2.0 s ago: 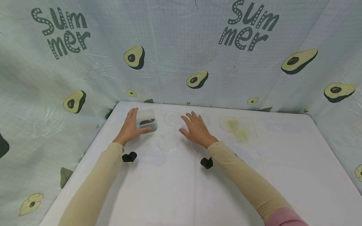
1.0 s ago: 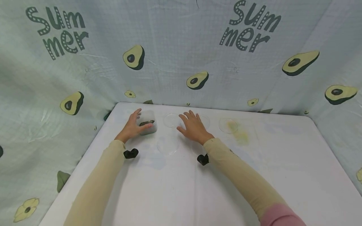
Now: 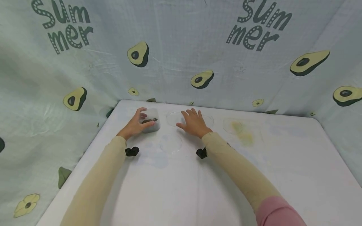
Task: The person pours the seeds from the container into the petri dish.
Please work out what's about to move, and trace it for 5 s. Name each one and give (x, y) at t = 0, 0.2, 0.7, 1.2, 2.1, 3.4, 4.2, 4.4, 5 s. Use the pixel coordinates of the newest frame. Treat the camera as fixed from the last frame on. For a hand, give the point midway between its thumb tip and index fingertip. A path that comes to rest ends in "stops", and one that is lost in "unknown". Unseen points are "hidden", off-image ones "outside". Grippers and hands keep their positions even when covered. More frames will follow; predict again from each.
clear plastic seed container: (149, 120) (149, 120) (149, 120) (149, 121) (150, 117) (159, 110) (164, 110) (166, 110) (169, 112)
pile of dark seeds: (150, 121) (150, 121) (150, 121) (150, 121) (150, 118) (157, 111) (161, 111) (162, 111) (164, 112)

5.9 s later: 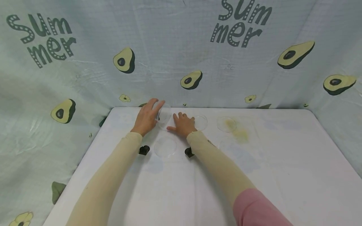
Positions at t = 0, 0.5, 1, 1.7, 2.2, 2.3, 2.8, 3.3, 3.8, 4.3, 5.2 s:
clear plastic seed container: (163, 116) (165, 115) (166, 115) (166, 115) (166, 114) (166, 114) (163, 113) (155, 111) (146, 114) (144, 117) (145, 118)
pile of dark seeds: (158, 117) (161, 118) (162, 119) (165, 120) (167, 121) stops

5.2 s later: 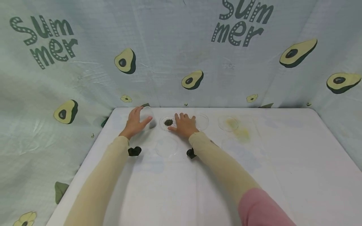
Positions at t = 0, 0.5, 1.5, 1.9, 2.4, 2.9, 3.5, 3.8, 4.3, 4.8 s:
clear petri dish lid: (166, 148) (166, 148) (166, 148) (166, 148) (166, 148) (166, 148) (166, 148) (167, 147) (168, 142) (168, 139)
right hand: (170, 121) (171, 120) (168, 130) (166, 136) (165, 143) (165, 147) (166, 150) (165, 148) (166, 143) (168, 139)

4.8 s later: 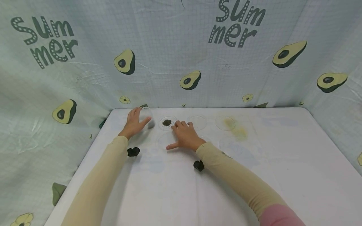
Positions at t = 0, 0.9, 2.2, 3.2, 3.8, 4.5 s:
clear petri dish lid: (167, 138) (169, 134) (168, 130) (168, 128) (168, 126) (167, 124)
right hand: (167, 138) (168, 135) (167, 132) (168, 130) (168, 128) (166, 126)

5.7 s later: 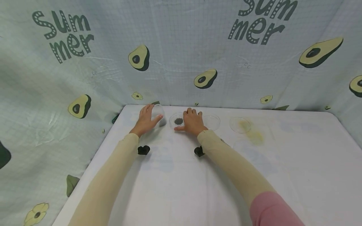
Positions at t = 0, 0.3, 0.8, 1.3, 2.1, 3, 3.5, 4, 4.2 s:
right hand: (178, 122) (178, 122) (177, 121) (179, 121) (184, 121) (194, 120) (200, 121) (205, 120) (206, 121)

